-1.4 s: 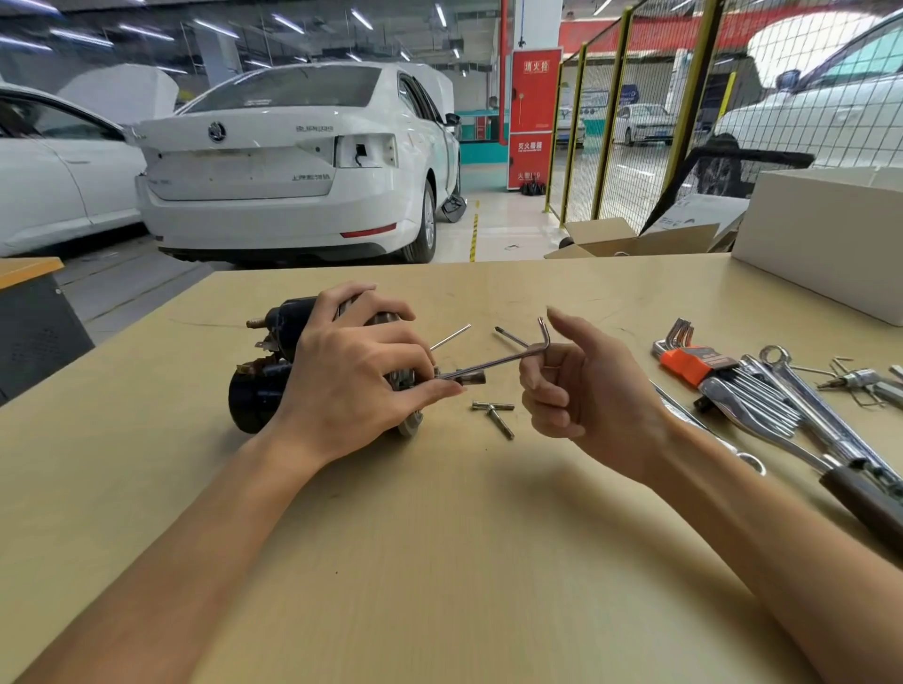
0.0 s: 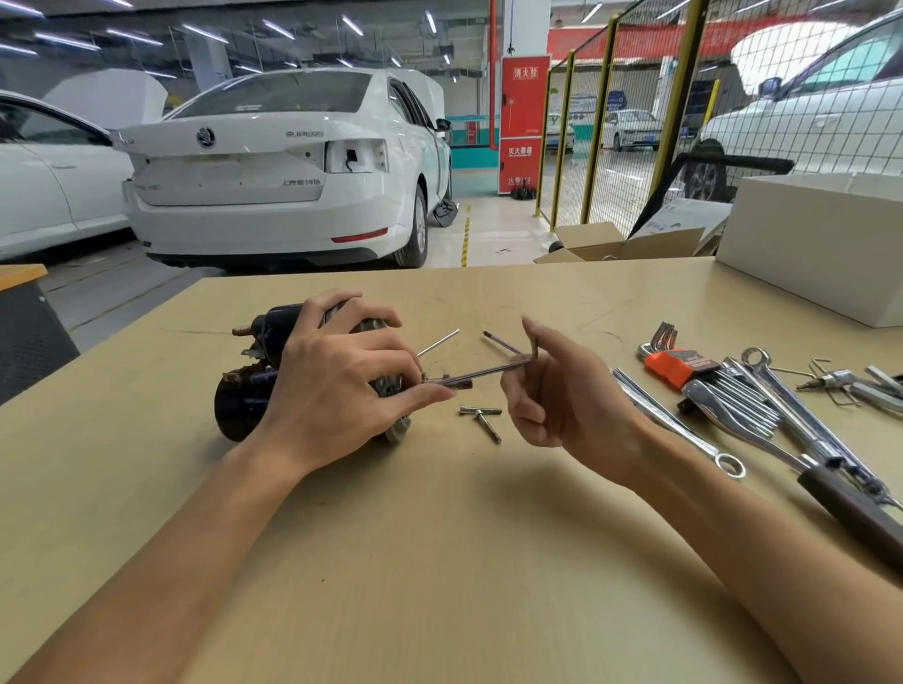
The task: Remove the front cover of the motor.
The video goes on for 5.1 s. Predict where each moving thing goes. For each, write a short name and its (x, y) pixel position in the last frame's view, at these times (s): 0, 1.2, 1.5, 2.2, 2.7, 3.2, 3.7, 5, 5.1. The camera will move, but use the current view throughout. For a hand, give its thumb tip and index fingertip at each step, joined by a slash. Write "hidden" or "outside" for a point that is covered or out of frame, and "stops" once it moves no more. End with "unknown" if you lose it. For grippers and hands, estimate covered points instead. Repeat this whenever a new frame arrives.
right hand: (515, 323)/(514, 402) (509, 334)/(515, 397) (512, 349)/(509, 393) (521, 367)/(489, 377) (514, 334)/(494, 382) (522, 323)/(524, 394) (520, 336)/(522, 391) (519, 326)/(513, 387) (518, 324)/(524, 388)

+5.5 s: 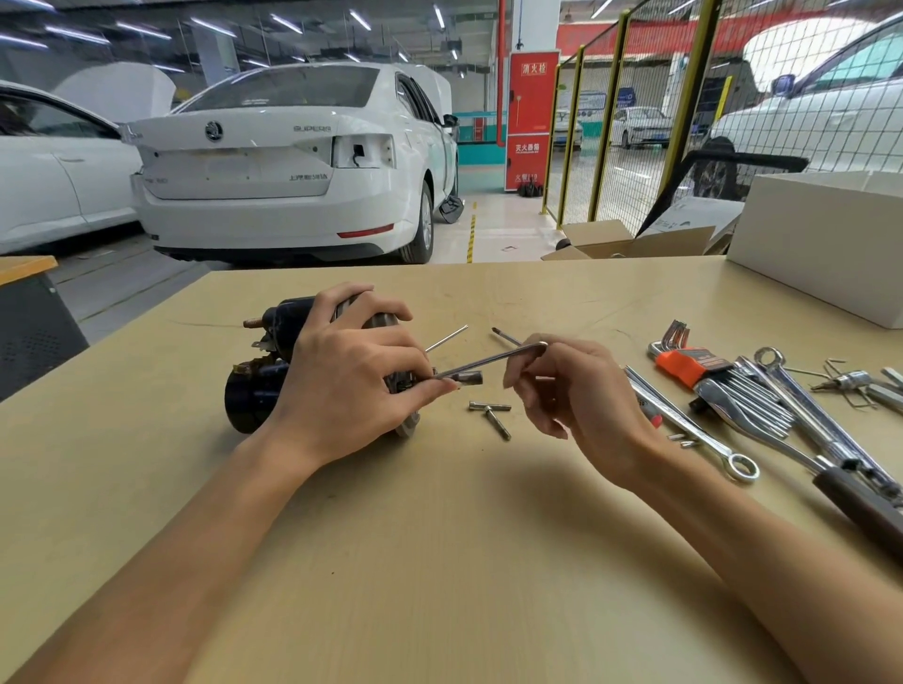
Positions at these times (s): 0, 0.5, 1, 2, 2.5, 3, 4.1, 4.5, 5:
right hand: (533, 371)/(511, 392) (525, 332)/(508, 372) (528, 365)/(504, 394) (524, 332)/(520, 393) (532, 368)/(508, 380) (522, 336)/(500, 379) (524, 326)/(524, 387) (534, 348)/(515, 389) (528, 368)/(508, 382)

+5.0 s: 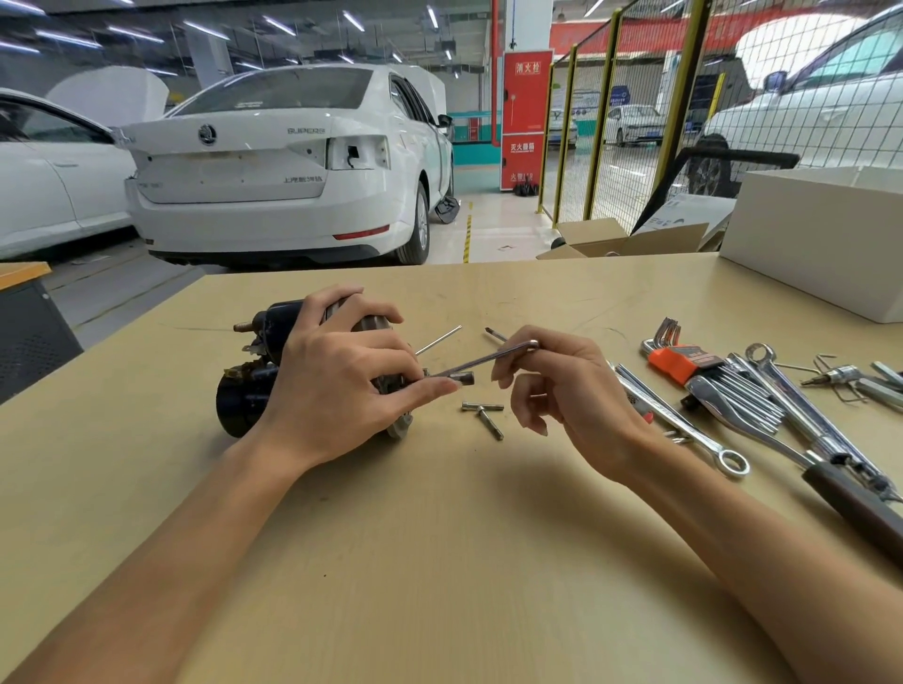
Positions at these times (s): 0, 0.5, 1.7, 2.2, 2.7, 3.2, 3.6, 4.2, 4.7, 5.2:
right hand: (519, 368)/(498, 382) (516, 317)/(523, 396) (507, 322)/(515, 400) (519, 365)/(495, 376) (509, 321)/(511, 396) (515, 367)/(487, 385) (511, 329)/(501, 385) (520, 365)/(486, 375) (518, 348)/(493, 392) (520, 364)/(488, 388)

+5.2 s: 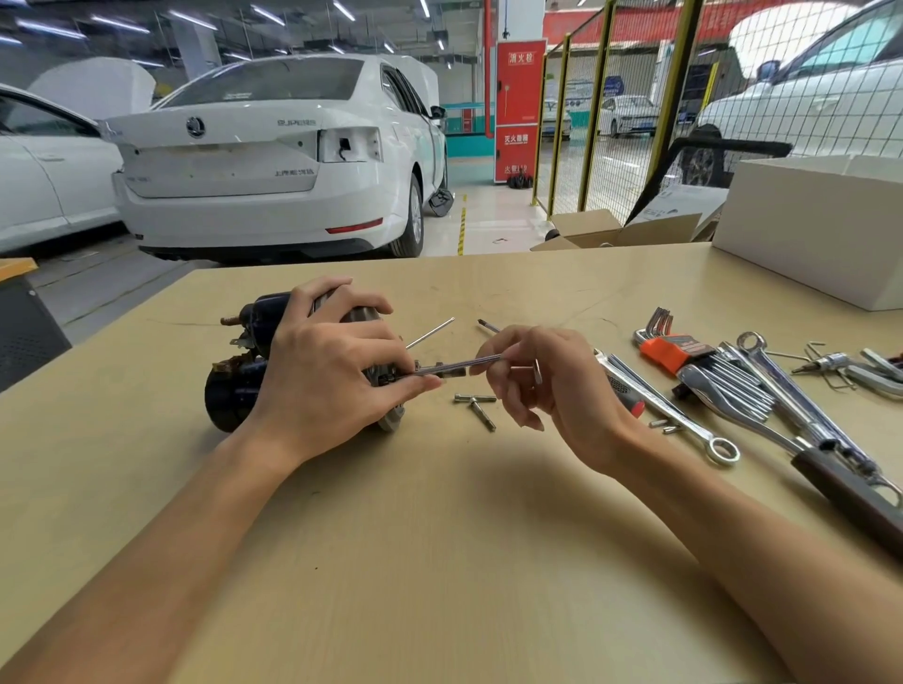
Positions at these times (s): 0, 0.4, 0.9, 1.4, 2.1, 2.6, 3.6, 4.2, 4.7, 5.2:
silver L-shaped hex key: (477, 361) (471, 353) (479, 351) (473, 348) (479, 353) (473, 338) (477, 351) (476, 343) (478, 354) (472, 350)
right hand: (511, 354)/(479, 377) (511, 355)/(477, 359) (505, 316)/(499, 388) (511, 357)/(480, 372) (507, 304)/(497, 381) (511, 349)/(480, 364) (507, 300)/(484, 370) (510, 350)/(478, 355) (508, 297)/(490, 376) (503, 340)/(480, 364)

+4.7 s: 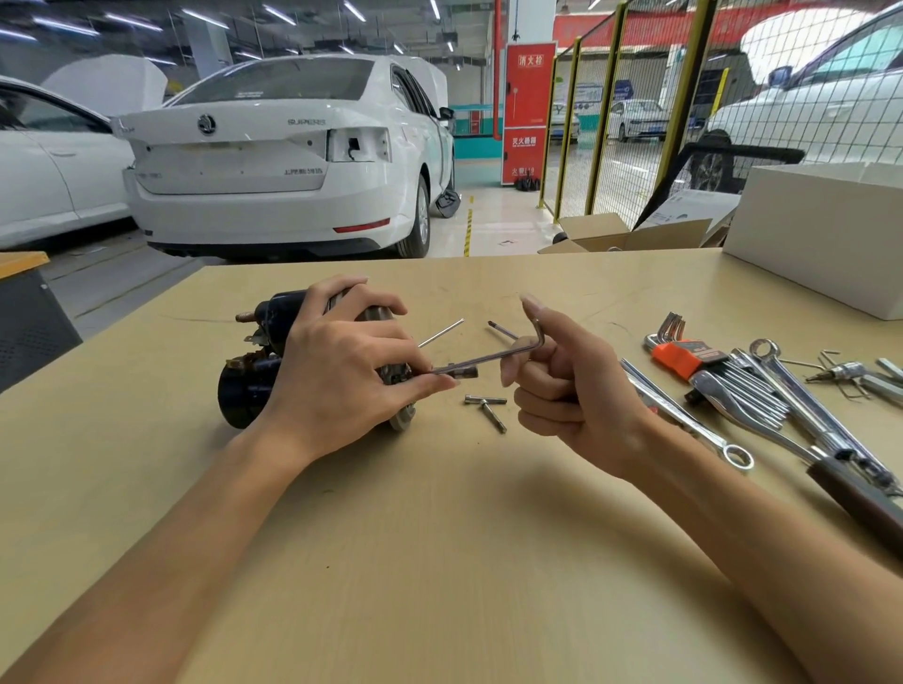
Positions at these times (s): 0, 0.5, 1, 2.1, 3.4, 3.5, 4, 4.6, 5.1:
right hand: (524, 300)/(505, 379) (517, 343)/(494, 366) (521, 352)/(488, 358) (524, 343)/(507, 372) (521, 303)/(526, 379) (519, 305)/(532, 382) (530, 358)/(495, 367) (523, 317)/(505, 360) (523, 320)/(506, 373)

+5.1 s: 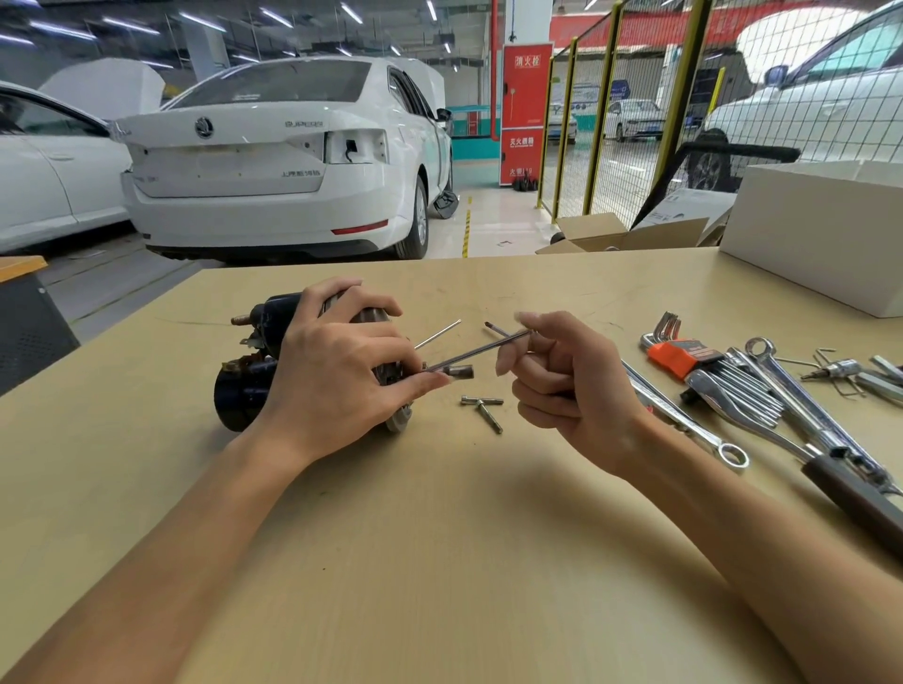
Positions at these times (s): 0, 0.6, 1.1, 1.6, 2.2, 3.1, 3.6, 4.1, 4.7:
right hand: (518, 321)/(501, 373) (519, 342)/(487, 347) (521, 298)/(503, 381) (513, 313)/(530, 389) (522, 358)/(491, 368) (515, 320)/(501, 391) (528, 345)/(494, 387) (523, 354)/(490, 383) (515, 342)/(494, 336)

